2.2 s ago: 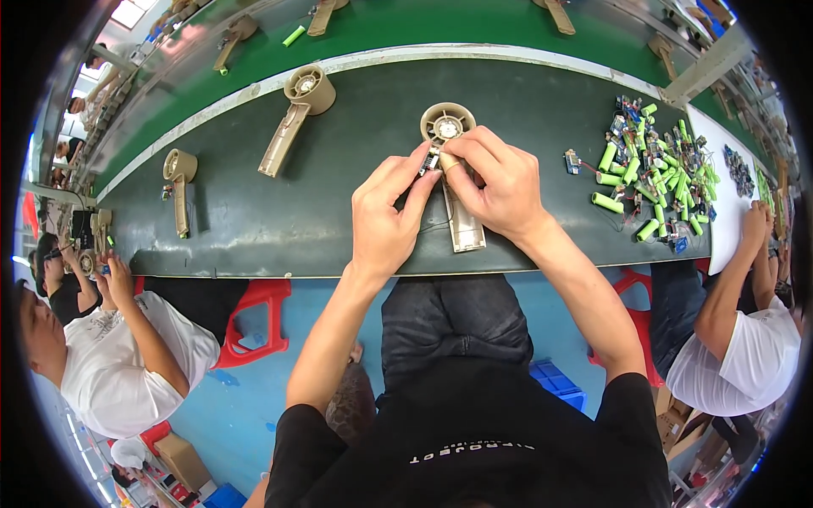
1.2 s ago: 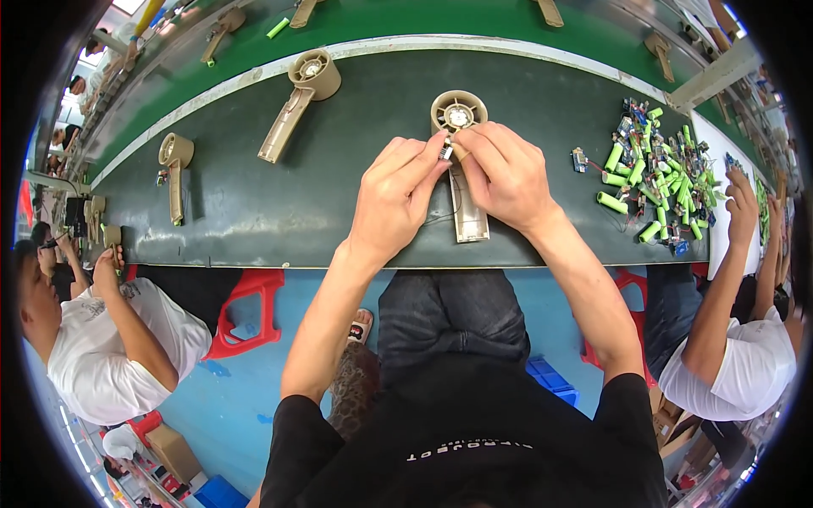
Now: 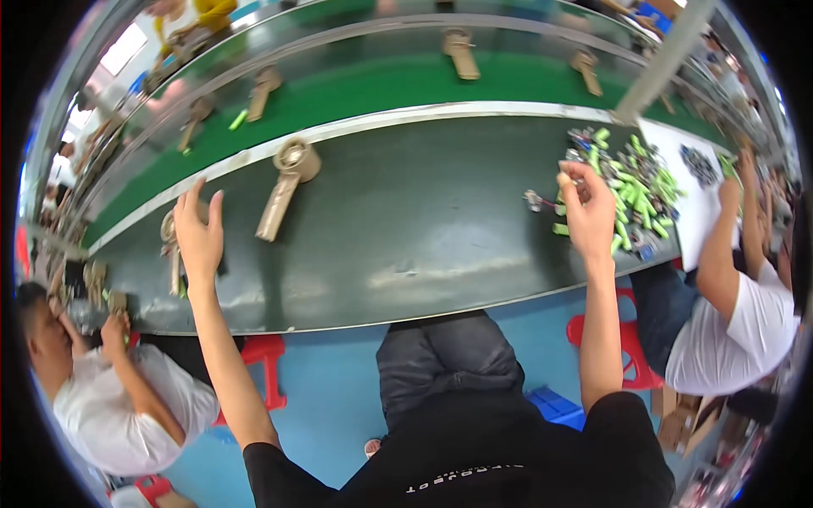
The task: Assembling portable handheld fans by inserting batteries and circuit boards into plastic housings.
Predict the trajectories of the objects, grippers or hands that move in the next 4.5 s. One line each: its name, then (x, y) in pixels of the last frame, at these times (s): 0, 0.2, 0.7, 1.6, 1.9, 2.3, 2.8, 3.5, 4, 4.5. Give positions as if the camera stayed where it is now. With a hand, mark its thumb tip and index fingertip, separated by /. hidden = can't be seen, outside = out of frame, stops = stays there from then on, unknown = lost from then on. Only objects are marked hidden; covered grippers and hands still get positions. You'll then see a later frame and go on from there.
tan plastic fan housing: (224, 229) (193, 232) stops
tan plastic fan housing: (286, 185) (308, 172) (417, 228) (417, 213) (422, 219) (427, 228) (432, 235) (431, 234) (434, 239) (418, 224)
green battery with circuit board: (212, 258) (190, 263) stops
green battery with circuit board: (546, 204) (551, 201) (564, 190) (425, 217) (386, 226) (389, 230) (389, 244) (410, 225) (413, 230) (410, 221)
left hand: (222, 200)/(202, 175) (319, 157)/(303, 116) (410, 178)/(391, 143) (419, 233)/(410, 220) (404, 225)/(400, 220) (406, 224)/(400, 219) (394, 229)/(395, 221) (410, 237)/(405, 211) (412, 240)/(412, 215) (427, 238)/(409, 206)
right hand: (559, 178)/(558, 167) (547, 203)/(550, 184) (574, 203)/(575, 197) (441, 214)/(429, 203) (423, 224)/(414, 212) (420, 226)/(417, 215) (421, 223)/(421, 212) (424, 221)/(424, 210) (431, 222)/(426, 213) (440, 206)/(431, 191)

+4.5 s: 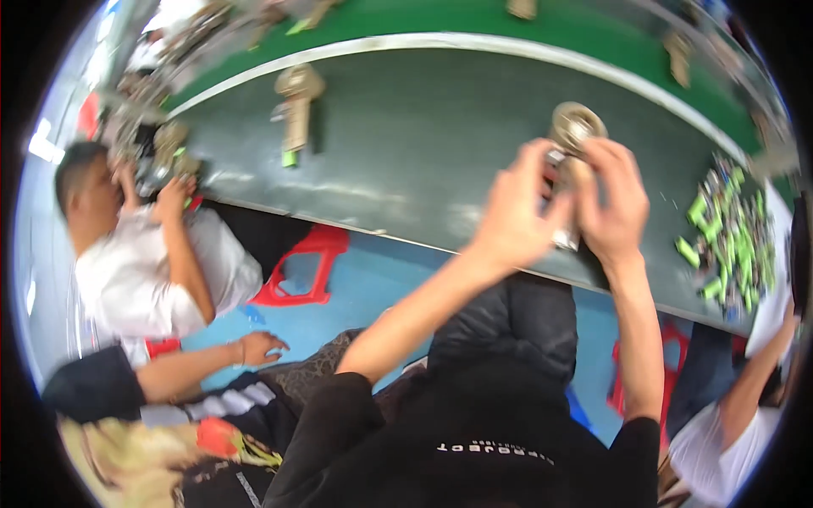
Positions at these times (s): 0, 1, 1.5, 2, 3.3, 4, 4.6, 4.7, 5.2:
tan plastic fan housing: (572, 171) (309, 96) stops
tan plastic fan housing: (522, 6) (522, 6) (541, 81) (551, 115) (552, 117) (574, 93) (550, 118) (547, 118) (543, 126)
green battery with circuit board: (554, 165) (297, 134) stops
green battery with circuit board: hidden hidden hidden hidden (735, 171) (678, 159) (582, 124) (569, 120) (512, 109)
left hand: (562, 190)/(554, 148) outside/(455, 16) (496, 102)/(498, 121) (544, 169)/(525, 180) (535, 163)/(518, 173) (620, 130)/(644, 156) (562, 137)/(557, 120) (562, 130)/(555, 118) (527, 122)/(529, 126)
right hand: (588, 163)/(587, 143) (578, 186)/(580, 161) (738, 204)/(738, 200) (716, 197)/(718, 196) (730, 186)/(730, 177) (670, 148)/(680, 132) (587, 134)/(577, 119) (579, 129)/(571, 115) (543, 129)/(542, 116)

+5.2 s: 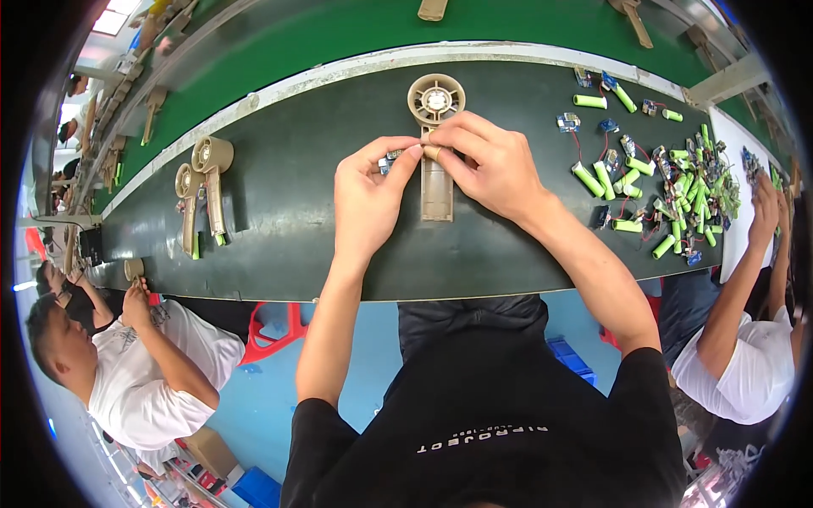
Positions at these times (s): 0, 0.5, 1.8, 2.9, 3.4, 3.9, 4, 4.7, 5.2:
tan plastic fan housing: (437, 144) (446, 151) (447, 151) (342, 134) (226, 163) stops
tan plastic fan housing: (433, 8) (433, 8) (433, 8) (433, 8) (433, 8) (327, 12) (341, 5) (453, 113) (474, 155)
green battery with circuit board: (390, 160) (406, 158) (422, 155) (320, 152) (266, 189) (225, 223) stops
left hand: (417, 151)/(422, 150) (413, 159)/(413, 145) (425, 169)/(421, 135) (331, 158)/(322, 137) (225, 182)/(206, 168) (339, 23)/(295, 16) (347, 24)/(300, 10) (430, 145)/(404, 81) (477, 150)/(471, 133)
right hand: (436, 151)/(430, 139) (440, 154)/(435, 142) (442, 152)/(441, 142) (469, 137)/(461, 119) (456, 160)/(446, 141) (498, 151)/(492, 131) (548, 119)/(544, 104) (596, 77)/(593, 56) (616, 79)/(615, 61)

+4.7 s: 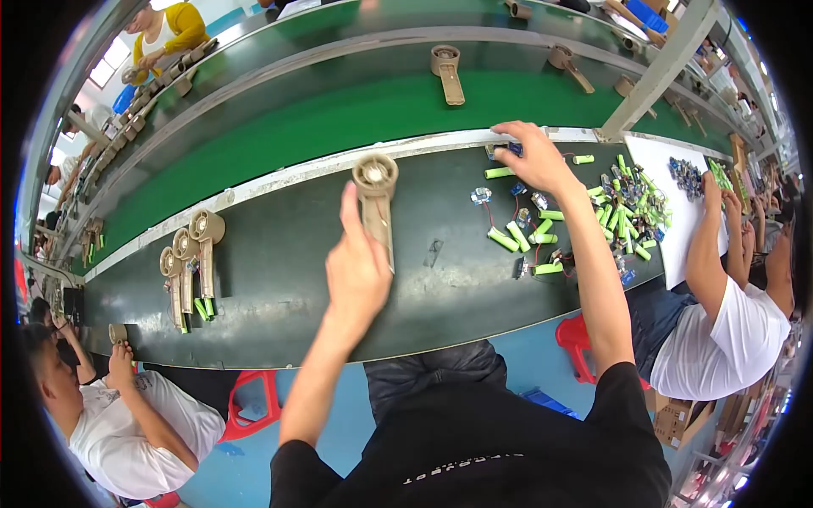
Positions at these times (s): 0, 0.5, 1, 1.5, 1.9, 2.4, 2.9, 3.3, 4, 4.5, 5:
tan plastic fan housing: (376, 207) (392, 237) (394, 237) (400, 233) (400, 233) (400, 233) (400, 233) (400, 233) (400, 233) (394, 236) (403, 241)
green battery with circuit board: (498, 165) (498, 165) (525, 158) (513, 171) (497, 192) (476, 193) (474, 194) (465, 205) (395, 195) (324, 274) (360, 269)
green battery with circuit board: (516, 150) (529, 164) (540, 169) (516, 182) (509, 210) (493, 218) (513, 199) (549, 176) (517, 214) (510, 222) (510, 222)
left hand: (369, 232)/(344, 183) (403, 232)/(397, 219) (396, 239)/(396, 232) (460, 196)/(460, 180) (506, 192)/(500, 174) (483, 199)/(481, 180) (479, 201)/(471, 184) (458, 222)/(453, 198) (374, 199)/(369, 161) (403, 255)/(400, 246) (375, 234)/(383, 226)
right hand: (506, 147)/(502, 128) (519, 145)/(517, 129) (542, 148)/(547, 138) (542, 155)/(563, 154) (516, 193)/(511, 163) (486, 209)/(476, 185) (530, 207)/(512, 172) (568, 177)/(565, 150) (510, 217)/(510, 189) (432, 235)/(426, 222) (398, 237)/(393, 227)

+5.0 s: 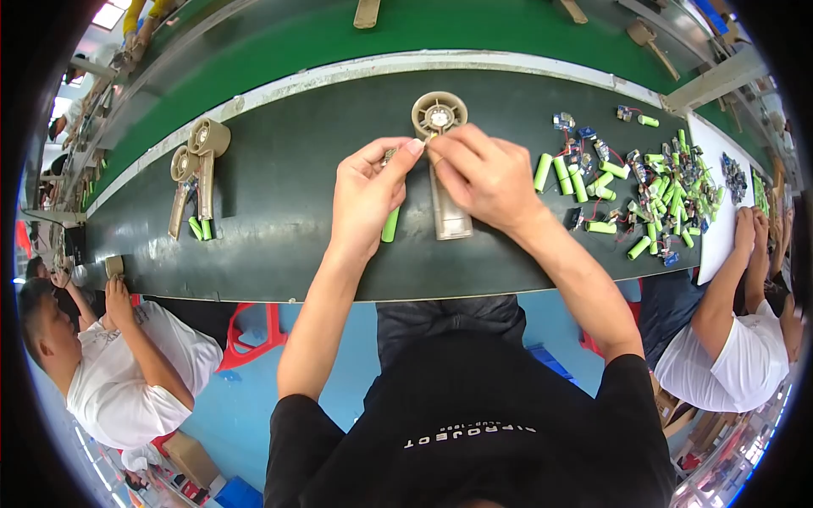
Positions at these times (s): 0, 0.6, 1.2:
green battery with circuit board: (390, 190) (419, 160) (422, 159)
left hand: (413, 150)/(423, 142) (424, 174)/(419, 142) (422, 174)/(423, 140)

